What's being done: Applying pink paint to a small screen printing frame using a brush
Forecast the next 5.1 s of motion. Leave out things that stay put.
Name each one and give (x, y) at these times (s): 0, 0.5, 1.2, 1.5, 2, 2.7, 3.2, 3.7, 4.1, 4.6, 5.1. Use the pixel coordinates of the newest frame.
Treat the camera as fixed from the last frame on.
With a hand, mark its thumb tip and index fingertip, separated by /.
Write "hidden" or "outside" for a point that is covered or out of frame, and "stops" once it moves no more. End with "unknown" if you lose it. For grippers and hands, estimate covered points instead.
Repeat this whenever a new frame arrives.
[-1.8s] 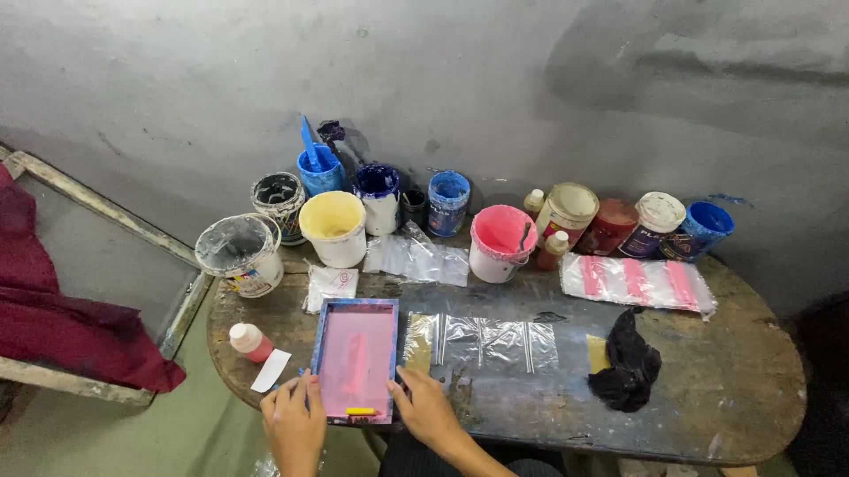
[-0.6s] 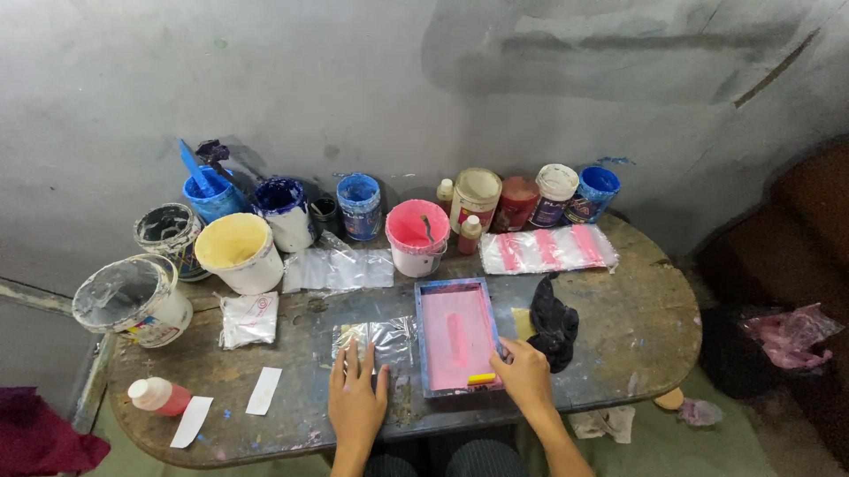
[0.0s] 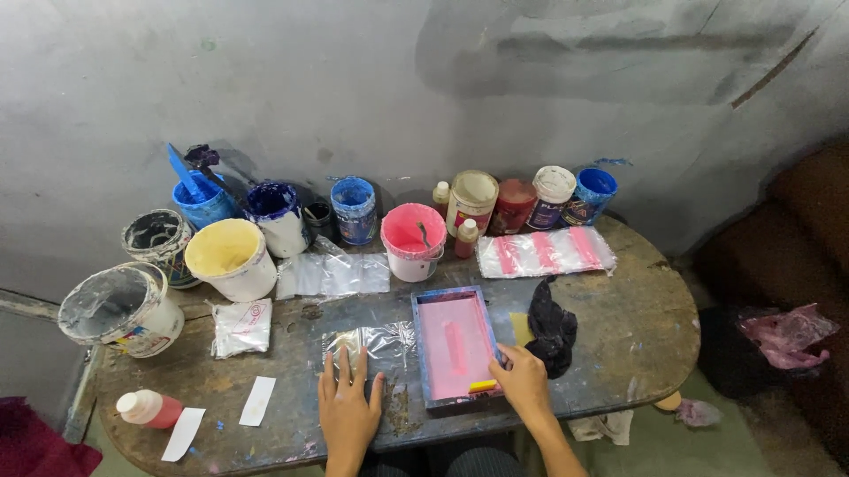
small yellow squeegee: (483, 386) (483, 386) (481, 376) (472, 372) (465, 337) (442, 343) (442, 320) (452, 301) (443, 306) (449, 356) (462, 349)
left hand: (380, 379)/(364, 349) (379, 378)/(363, 347) (470, 401)/(423, 343) stops
right hand: (493, 360)/(497, 344) (492, 355)/(499, 339) (476, 379)/(477, 386) (466, 374)/(472, 378) (460, 338)/(469, 349) (436, 344)/(446, 347) (441, 320)/(453, 335) (450, 305)/(458, 313) (438, 309)/(454, 322) (456, 362)/(445, 354) (458, 355)/(466, 354)

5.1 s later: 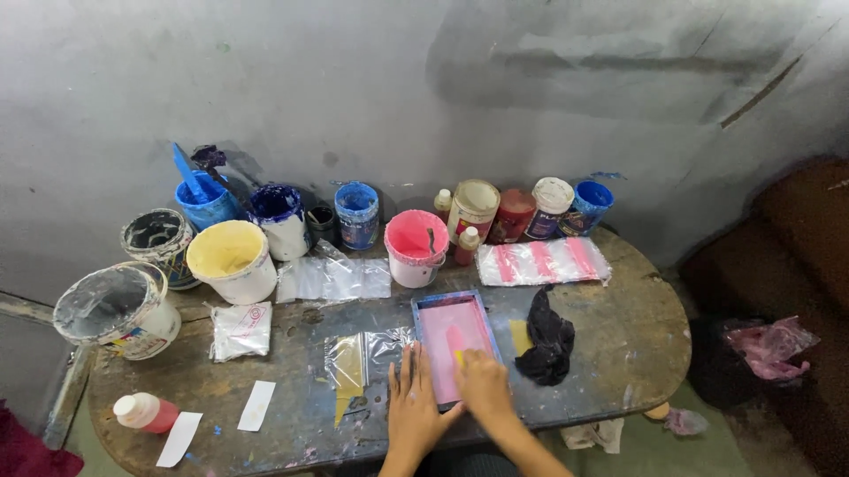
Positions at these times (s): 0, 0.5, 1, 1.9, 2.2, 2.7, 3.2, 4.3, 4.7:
small yellow squeegee: (460, 355) (455, 332) (440, 350) (464, 346) (474, 367) (474, 352) (457, 377) (447, 372) (448, 336)
right hand: (457, 361)/(464, 360) (454, 337)/(468, 347) (446, 356)/(442, 351) (461, 346)/(471, 349) (476, 368)/(487, 374) (476, 358)/(483, 358) (456, 381)/(468, 386) (451, 381)/(459, 378) (456, 337)/(458, 347)

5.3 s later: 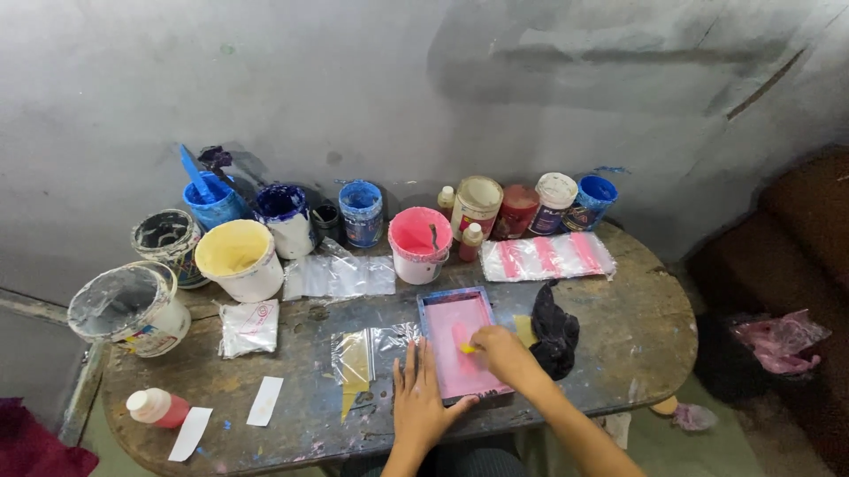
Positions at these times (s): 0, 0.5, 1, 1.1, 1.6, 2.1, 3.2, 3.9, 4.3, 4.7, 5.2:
small yellow squeegee: (468, 348) (486, 390) (486, 390) (486, 390) (486, 390) (486, 390) (486, 390) (486, 390) (475, 365) (459, 324) (468, 355)
thin brush coated in pink paint: (434, 236) (434, 236) (438, 231) (452, 233) (515, 265) (522, 345) (520, 290) (446, 254) stops
right hand: (477, 354)/(484, 357) (498, 381)/(482, 359) (436, 230)/(440, 234) (452, 233)/(453, 232) (543, 274)/(538, 266) (546, 351)/(540, 345) (549, 299)/(542, 290) (487, 383)/(475, 351) (476, 365)/(474, 362) (460, 327)/(456, 320) (472, 358)/(466, 362)

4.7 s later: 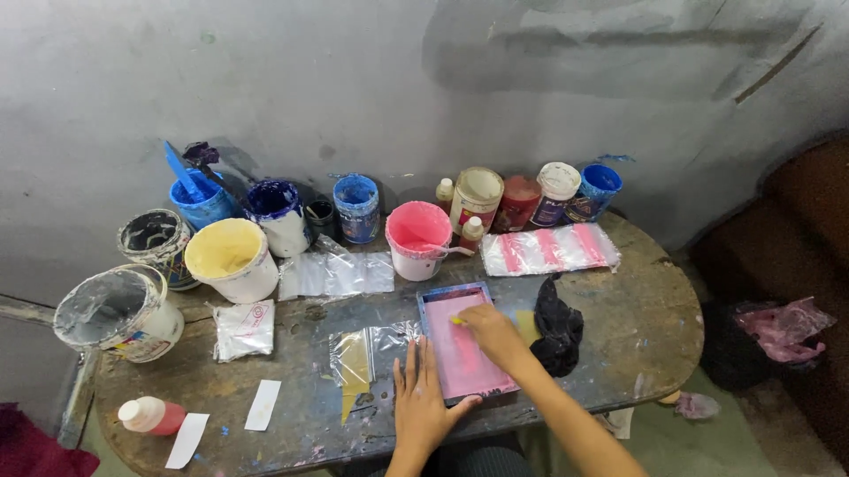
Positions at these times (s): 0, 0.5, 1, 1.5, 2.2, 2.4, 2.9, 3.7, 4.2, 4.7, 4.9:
small yellow squeegee: (459, 321) (469, 353) (463, 349) (456, 325) (460, 325) (466, 326) (462, 322) (460, 333) (460, 326) (460, 360) (466, 379)
right hand: (460, 324)/(456, 317) (473, 357)/(467, 361) (475, 357)/(466, 350) (457, 330)/(457, 324) (467, 330)/(462, 327) (473, 331)/(469, 330) (466, 329)/(465, 326) (461, 338)/(459, 334) (471, 330)/(457, 335) (473, 364)/(460, 362) (467, 392)/(466, 388)

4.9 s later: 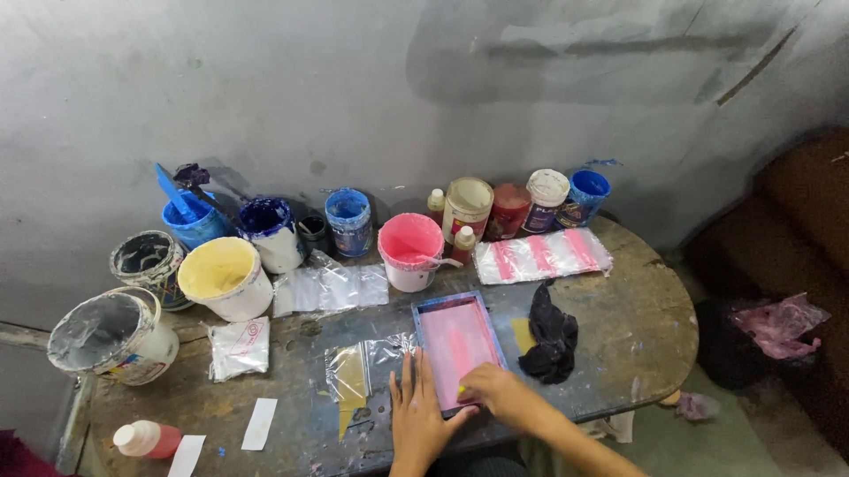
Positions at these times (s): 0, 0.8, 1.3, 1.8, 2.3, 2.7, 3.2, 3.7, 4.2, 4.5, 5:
small yellow squeegee: (463, 390) (475, 390) (471, 335) (448, 362) (446, 348) (448, 312) (447, 358) (453, 349) (457, 320) (462, 330) (468, 338)
right hand: (464, 402)/(463, 399) (482, 398)/(472, 393) (467, 338)/(470, 336) (443, 365)/(456, 365) (443, 352)/(448, 348) (450, 321)/(447, 320) (450, 365)/(446, 371) (462, 353)/(450, 350) (463, 329)/(455, 325) (468, 335)/(461, 331) (482, 347)/(466, 344)

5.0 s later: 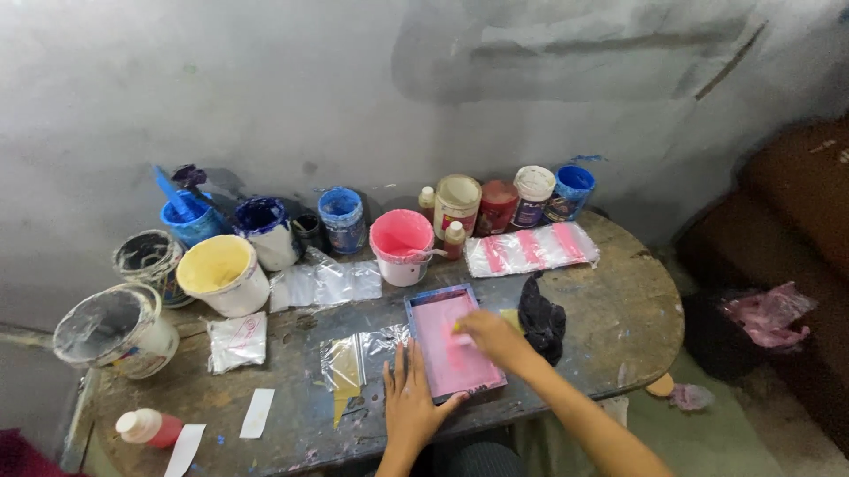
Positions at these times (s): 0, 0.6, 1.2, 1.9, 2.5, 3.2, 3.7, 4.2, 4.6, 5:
small yellow squeegee: (459, 327) (474, 365) (444, 320) (446, 327) (435, 311) (431, 332) (449, 304) (456, 340) (434, 322) (455, 367)
left hand: (465, 395)/(413, 343) (468, 393)/(413, 342) (467, 393)/(413, 344) (470, 394)/(411, 339) (464, 371)/(413, 324) (427, 365)/(410, 328) stops
right hand: (472, 336)/(457, 334) (482, 371)/(470, 368) (446, 323)/(439, 330) (451, 327)/(443, 333) (443, 317)/(434, 315) (444, 335)/(429, 328) (455, 309)/(445, 307) (457, 342)/(455, 349) (441, 326)/(431, 323) (458, 374)/(451, 375)

